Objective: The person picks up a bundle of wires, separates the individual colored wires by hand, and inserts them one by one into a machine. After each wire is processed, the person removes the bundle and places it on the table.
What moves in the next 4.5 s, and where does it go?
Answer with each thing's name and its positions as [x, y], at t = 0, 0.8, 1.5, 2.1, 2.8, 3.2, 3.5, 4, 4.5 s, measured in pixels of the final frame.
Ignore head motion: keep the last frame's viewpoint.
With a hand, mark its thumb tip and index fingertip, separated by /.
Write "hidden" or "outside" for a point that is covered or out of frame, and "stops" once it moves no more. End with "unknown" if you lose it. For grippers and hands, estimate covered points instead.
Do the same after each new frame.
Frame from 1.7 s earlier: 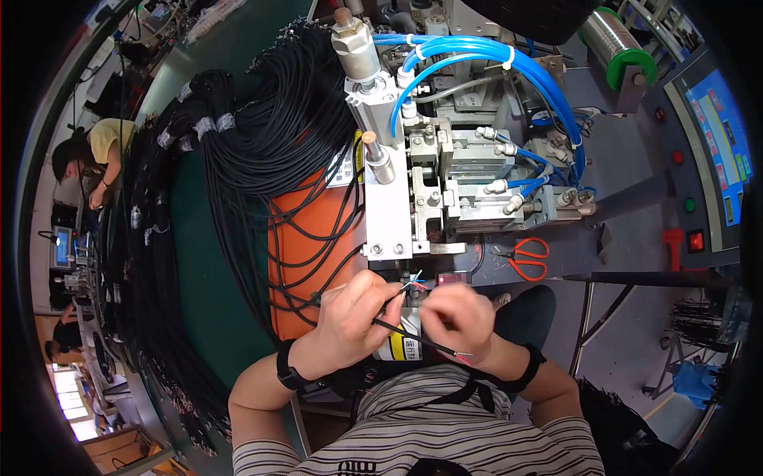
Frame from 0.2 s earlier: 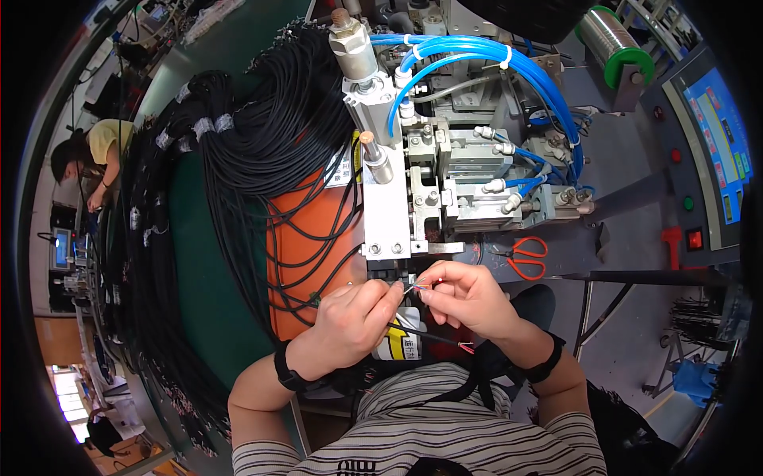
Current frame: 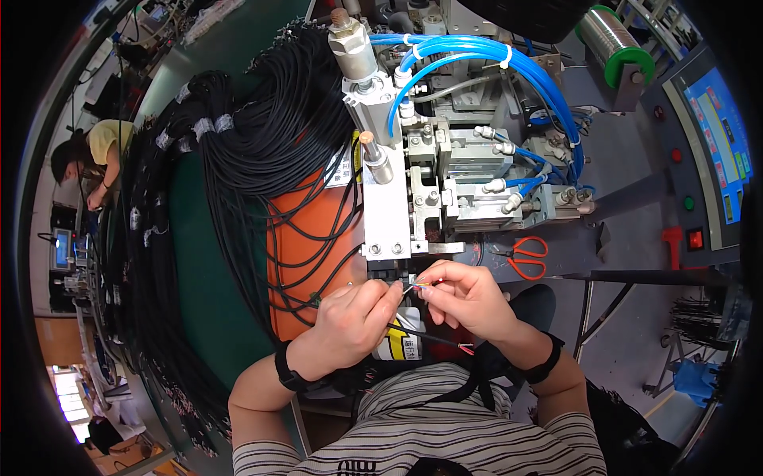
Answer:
black cable with colored wire ends: [402, 293] [402, 291] [401, 281] stops
right hand: [423, 293]/[415, 289] [420, 291]/[420, 291] [424, 280]/[426, 276] [423, 280]/[424, 276] [420, 280]/[423, 276] [425, 284]/[424, 276] [421, 281]/[420, 271] [427, 281]/[426, 272] [428, 275]/[426, 271]

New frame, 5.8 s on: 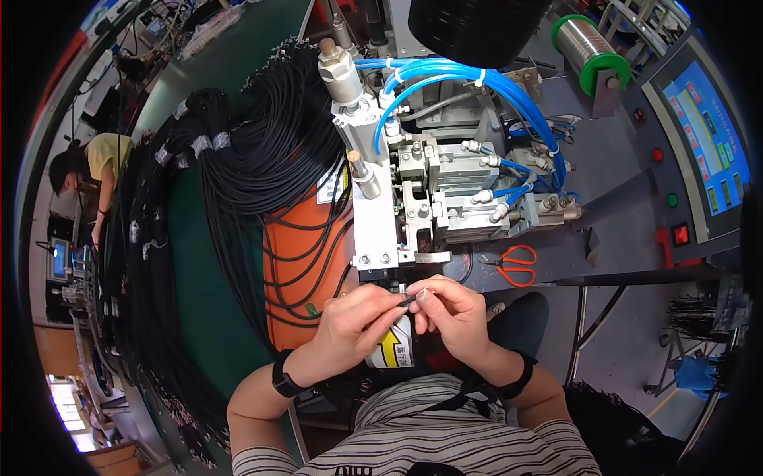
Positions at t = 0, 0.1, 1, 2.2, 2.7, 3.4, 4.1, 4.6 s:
black cable with colored wire ends: [405, 302] [403, 300] [401, 303] [398, 310] [393, 289] [394, 290] [374, 289] hidden
left hand: [399, 311]/[402, 299] [396, 308]/[398, 296] [397, 313]/[393, 307] [400, 321]/[393, 318] [378, 311]/[392, 287] [379, 319]/[403, 289] [353, 310]/[366, 287] [208, 342]/[205, 332]
right hand: [417, 298]/[407, 279] [420, 298]/[407, 284] [423, 294]/[403, 290] [418, 301]/[405, 298] [414, 293]/[418, 292] [412, 292]/[413, 287] [418, 288]/[422, 284] [326, 384]/[324, 358]

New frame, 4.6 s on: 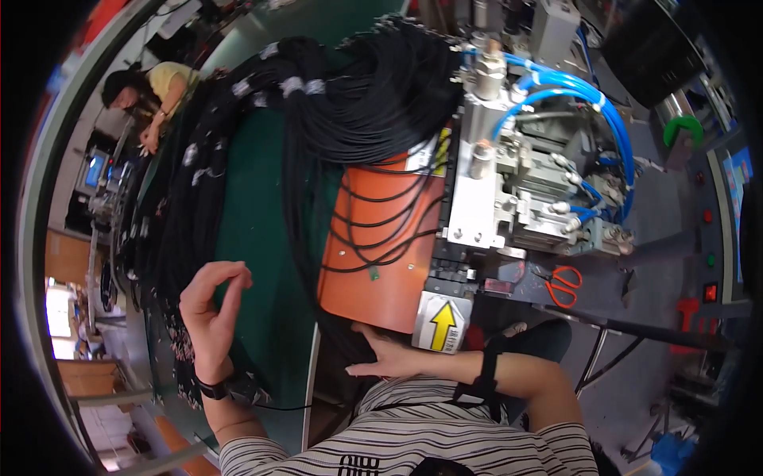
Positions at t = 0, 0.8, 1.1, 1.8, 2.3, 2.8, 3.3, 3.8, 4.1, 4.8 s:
bundle of black cables with colored wire ends: [340, 333] [386, 280] [398, 277] [380, 287] [398, 288] [396, 291] [396, 292] [394, 286] [389, 294] [384, 295]
left hand: [252, 283]/[254, 271] [436, 322]/[442, 302] [452, 309]/[451, 297] [441, 319]/[475, 287] [449, 314]/[463, 296] [459, 311]/[466, 296] [453, 322]/[455, 312] [450, 326]/[444, 321] [450, 324]/[455, 321] [436, 330]/[450, 316]
right hand: [352, 356]/[356, 330] [478, 337]/[467, 315] [539, 302]/[521, 279] [478, 298]/[474, 288] [491, 295]/[479, 290] [471, 299]/[473, 282] [477, 306]/[466, 297] [474, 309]/[465, 301] [470, 302]/[465, 290] [468, 310]/[471, 301]

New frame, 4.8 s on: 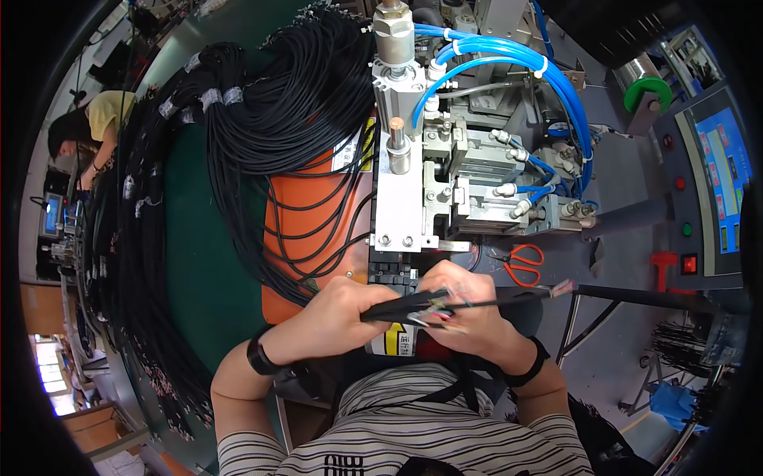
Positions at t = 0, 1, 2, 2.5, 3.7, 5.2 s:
left hand: [387, 334]/[399, 317] [380, 306]/[408, 274] [384, 319]/[390, 302] [384, 326]/[403, 307] [403, 319]/[400, 302] [378, 309]/[407, 279]
right hand: [418, 308]/[419, 299] [420, 273]/[424, 269] [408, 313]/[397, 290] [416, 305]/[403, 293] [423, 290]/[420, 294] [421, 282]/[422, 277]

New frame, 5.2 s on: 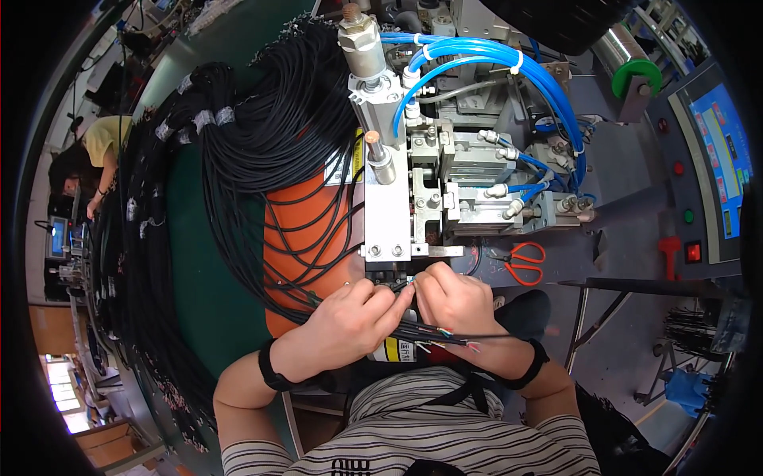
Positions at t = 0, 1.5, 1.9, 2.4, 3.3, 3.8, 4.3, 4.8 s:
bundle of black cables with colored wire ends: [324, 320] [317, 338] [324, 333] [327, 325] stops
left hand: [379, 317]/[404, 285] [367, 345]/[393, 307] [390, 324]/[403, 297] [398, 317]/[405, 294] [387, 312]/[386, 302] [394, 314]/[395, 304] [394, 321]/[395, 307] [386, 331]/[394, 317]
right hand: [419, 287]/[420, 282] [444, 308]/[438, 296] [416, 308]/[407, 299] [423, 301]/[415, 285] [414, 298]/[404, 287] [409, 309]/[398, 293] [425, 300]/[417, 277] [423, 305]/[407, 300]

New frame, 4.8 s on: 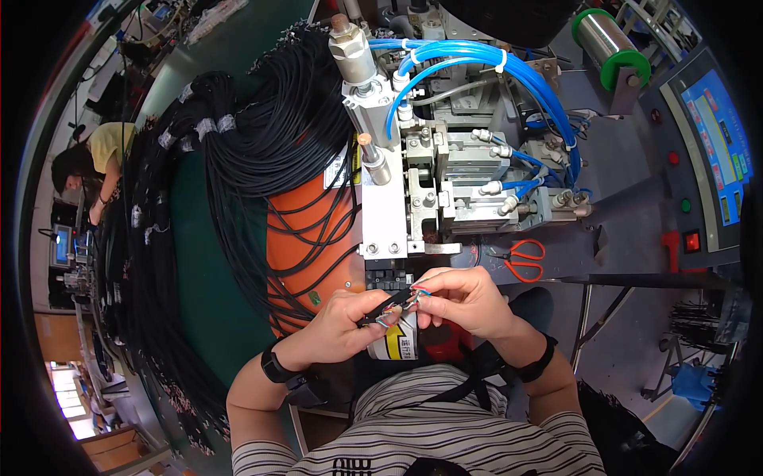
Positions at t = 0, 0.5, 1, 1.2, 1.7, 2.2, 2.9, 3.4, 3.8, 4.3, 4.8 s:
left hand: [386, 329]/[394, 315] [387, 319]/[403, 289] [382, 315]/[402, 281] [383, 314]/[410, 284] [384, 317]/[408, 281] [384, 311]/[404, 277] [377, 323]/[389, 293] [387, 316]/[401, 287] [392, 320]/[405, 292] [393, 313]/[396, 294] [395, 313]/[400, 294]
right hand: [422, 302]/[406, 297] [423, 291]/[424, 285] [419, 283]/[422, 279] [418, 283]/[420, 278] [418, 286]/[422, 283] [419, 280]/[421, 275] [414, 304]/[407, 281] [420, 297]/[411, 286] [412, 306]/[404, 281] [424, 303]/[415, 290] [422, 293]/[412, 290]

